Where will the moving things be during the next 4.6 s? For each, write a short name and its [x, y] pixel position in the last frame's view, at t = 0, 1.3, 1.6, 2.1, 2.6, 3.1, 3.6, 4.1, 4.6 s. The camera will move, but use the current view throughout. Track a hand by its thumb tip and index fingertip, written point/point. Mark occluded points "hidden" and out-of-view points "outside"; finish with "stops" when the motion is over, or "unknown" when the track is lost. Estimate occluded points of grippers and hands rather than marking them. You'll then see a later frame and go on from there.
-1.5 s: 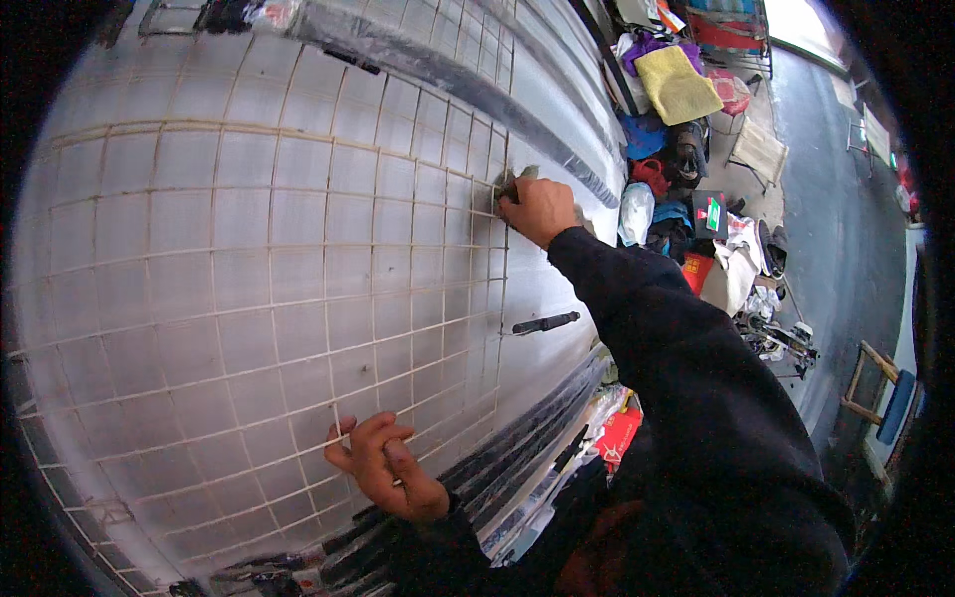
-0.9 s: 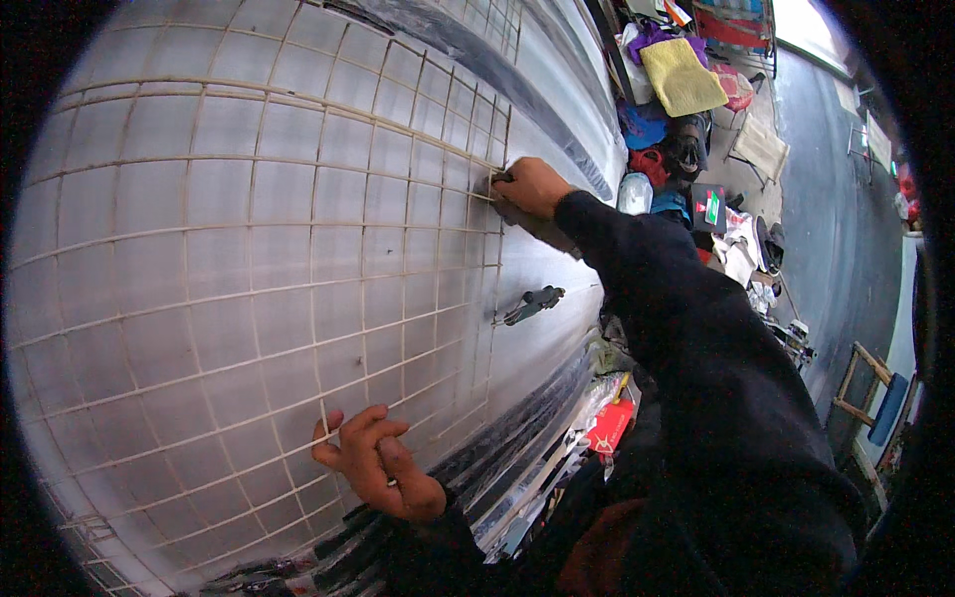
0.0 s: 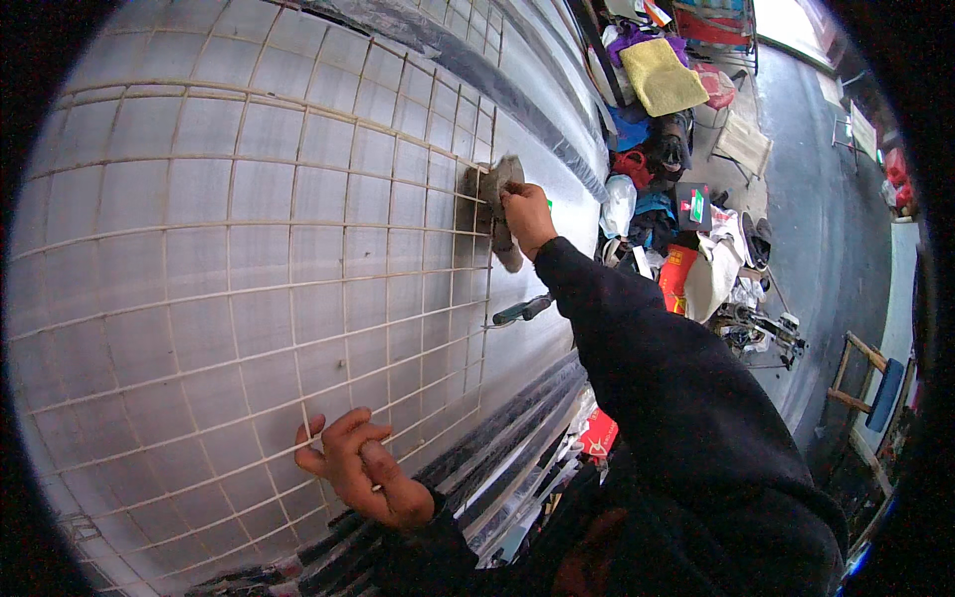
gray-brown cleaning rag: [500, 206] [499, 222] [512, 237] [506, 211] [509, 244] [507, 240] [494, 228] [520, 213] [460, 191]
right hand: [502, 191]/[493, 191] [484, 215]/[498, 218] [507, 229]/[495, 220] [489, 222]/[502, 222] [515, 223]/[501, 218] [503, 241]/[496, 232] [487, 219]/[483, 227] [516, 217]/[517, 196] [456, 200]/[451, 180]

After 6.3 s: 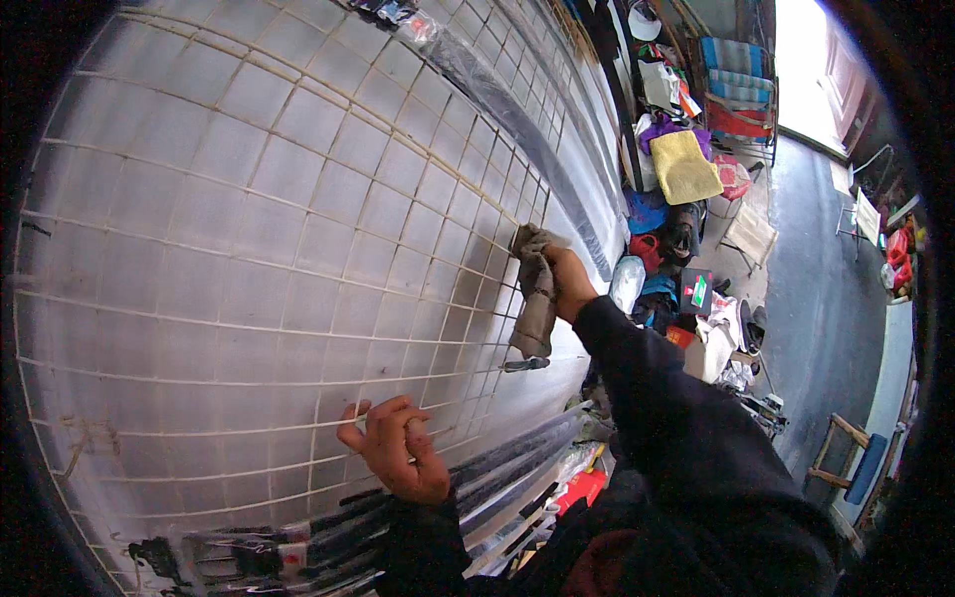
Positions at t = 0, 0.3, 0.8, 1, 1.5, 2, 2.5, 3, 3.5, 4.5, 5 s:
gray-brown cleaning rag: [534, 284] [526, 246] [524, 264] [531, 262] [547, 292] [535, 255] [535, 275] [550, 307] [531, 265] [528, 274] [551, 286]
right hand: [531, 253]/[516, 254] [522, 266]/[514, 254] [519, 276]/[515, 257] [519, 277]/[517, 261] [541, 290]/[534, 282] [537, 276]/[535, 265] [539, 263]/[531, 256] [563, 283]/[546, 280] [512, 272]/[528, 271] [520, 265]/[519, 262] [541, 278]/[549, 273]

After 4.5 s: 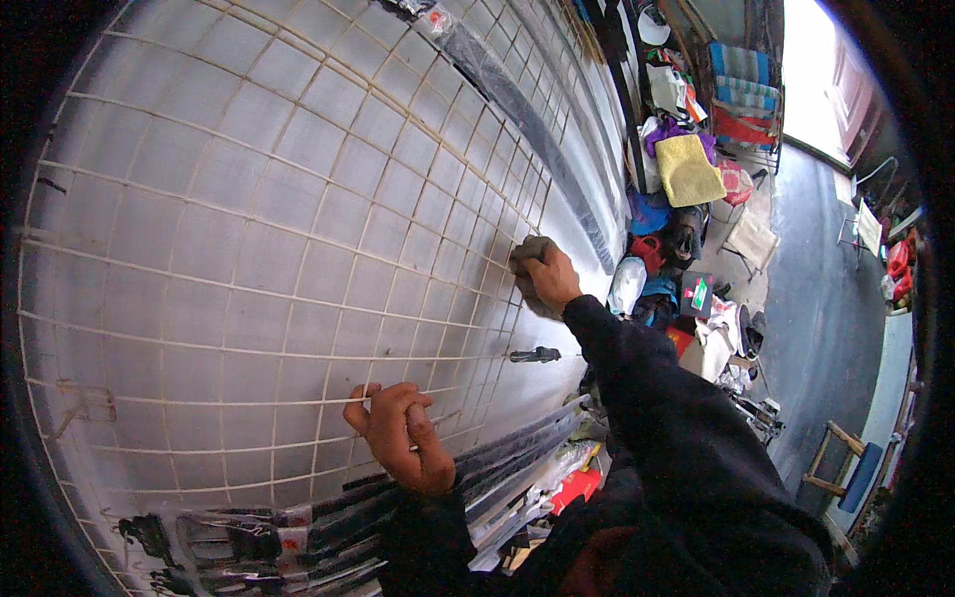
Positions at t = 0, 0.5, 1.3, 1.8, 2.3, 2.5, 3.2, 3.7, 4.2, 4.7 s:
gray-brown cleaning rag: [530, 264] [552, 277] [530, 253] [547, 266] [526, 256] [532, 256] [540, 277] [540, 279] [546, 288] [545, 307]
right hand: [522, 255]/[521, 252] [543, 269]/[551, 264] [502, 257]/[525, 263] [539, 245]/[535, 249] [520, 239]/[527, 238] [532, 248]/[537, 245] [542, 254]/[536, 255] [531, 267]/[533, 263] [547, 271]/[539, 264] [555, 283]/[545, 281]

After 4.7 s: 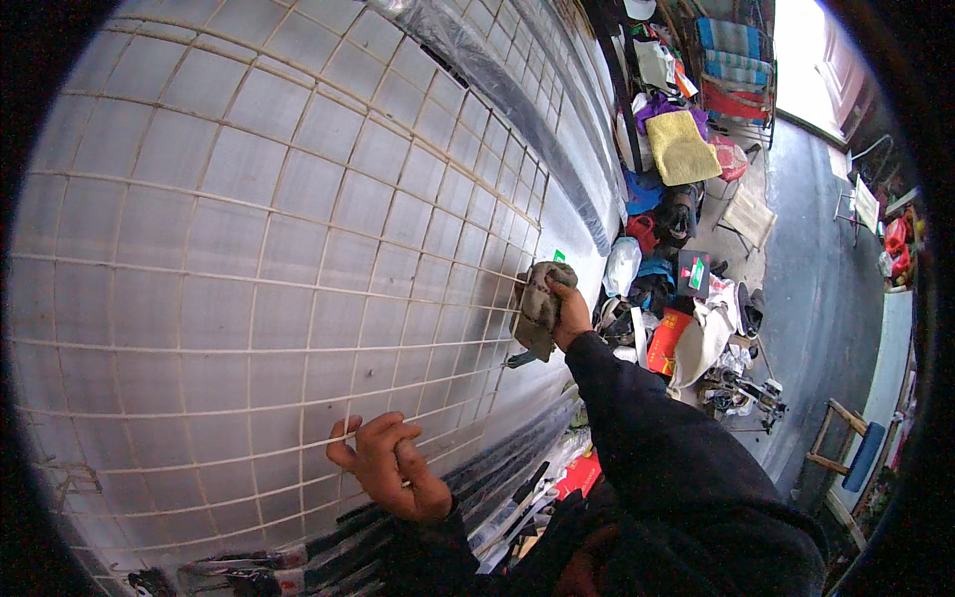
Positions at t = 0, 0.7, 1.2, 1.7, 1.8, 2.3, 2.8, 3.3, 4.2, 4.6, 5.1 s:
gray-brown cleaning rag: [540, 303] [547, 303] [519, 271] [526, 267] [515, 259] [517, 267] [516, 260] [544, 258] [519, 230] [520, 237] [494, 224]
right hand: [549, 277]/[538, 275] [558, 273]/[549, 273] [506, 266]/[505, 260] [521, 262]/[519, 262] [503, 257]/[505, 257] [502, 257]/[498, 253] [502, 249]/[503, 241] [531, 226]/[531, 222] [509, 247]/[516, 236] [504, 241]/[513, 226] [488, 235]/[491, 220]

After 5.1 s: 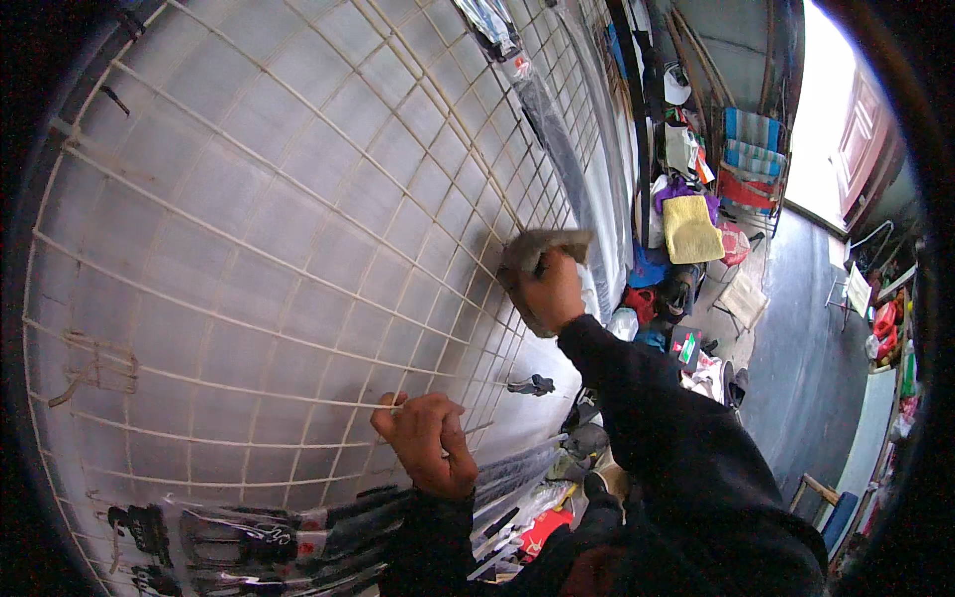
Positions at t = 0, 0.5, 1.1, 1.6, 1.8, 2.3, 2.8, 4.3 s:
gray-brown cleaning rag: [530, 264] [531, 265] [532, 265] [530, 249] [532, 262] [533, 247] [527, 240] [486, 190]
left hand: [450, 417]/[454, 409] [450, 419]/[454, 413] [461, 423]/[459, 415] [468, 420]/[466, 411] [466, 421]/[467, 414] [470, 409]/[470, 403] [470, 400]/[469, 396] [476, 393]/[477, 392]
right hand: [523, 271]/[527, 260] [528, 270]/[531, 261] [528, 261]/[527, 246] [520, 254]/[521, 238] [521, 260]/[522, 243] [519, 235]/[526, 223] [517, 219]/[517, 203] [466, 139]/[465, 122]

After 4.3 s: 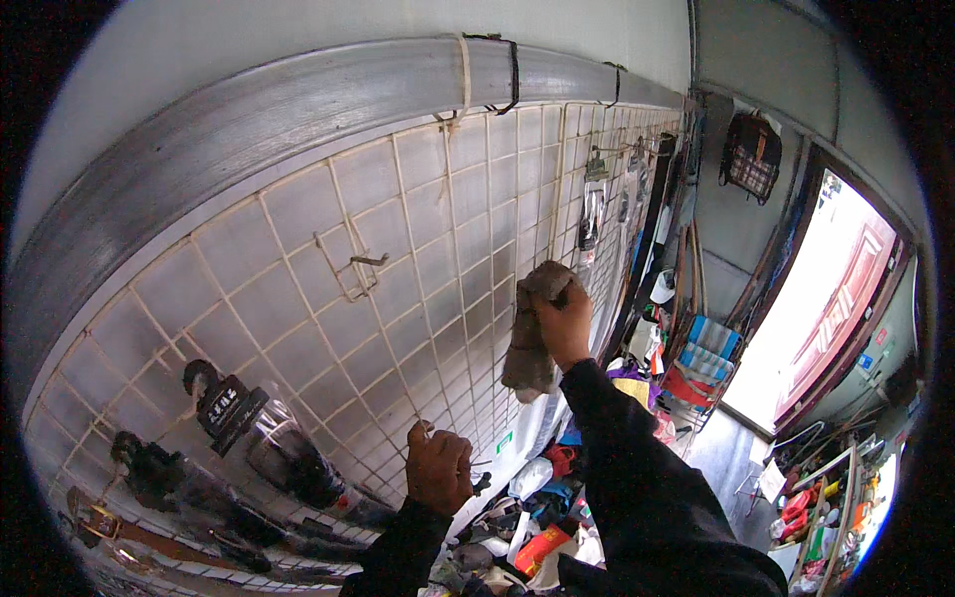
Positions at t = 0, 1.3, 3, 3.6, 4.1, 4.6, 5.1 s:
gray-brown cleaning rag: [533, 321] [538, 244] [534, 198] [537, 194] [515, 353] [525, 283] [510, 366]
left hand: [463, 451]/[465, 450] [470, 451]/[470, 447] [459, 449]/[462, 449] [461, 449]/[462, 447] [452, 445]/[453, 445] [451, 446]/[452, 450] [446, 447]/[441, 451]
right hand: [538, 285]/[541, 273] [547, 181]/[554, 173] [523, 173]/[533, 154] [516, 178]/[530, 154] [500, 340]/[506, 325] [485, 301]/[508, 273] [483, 376]/[487, 362]

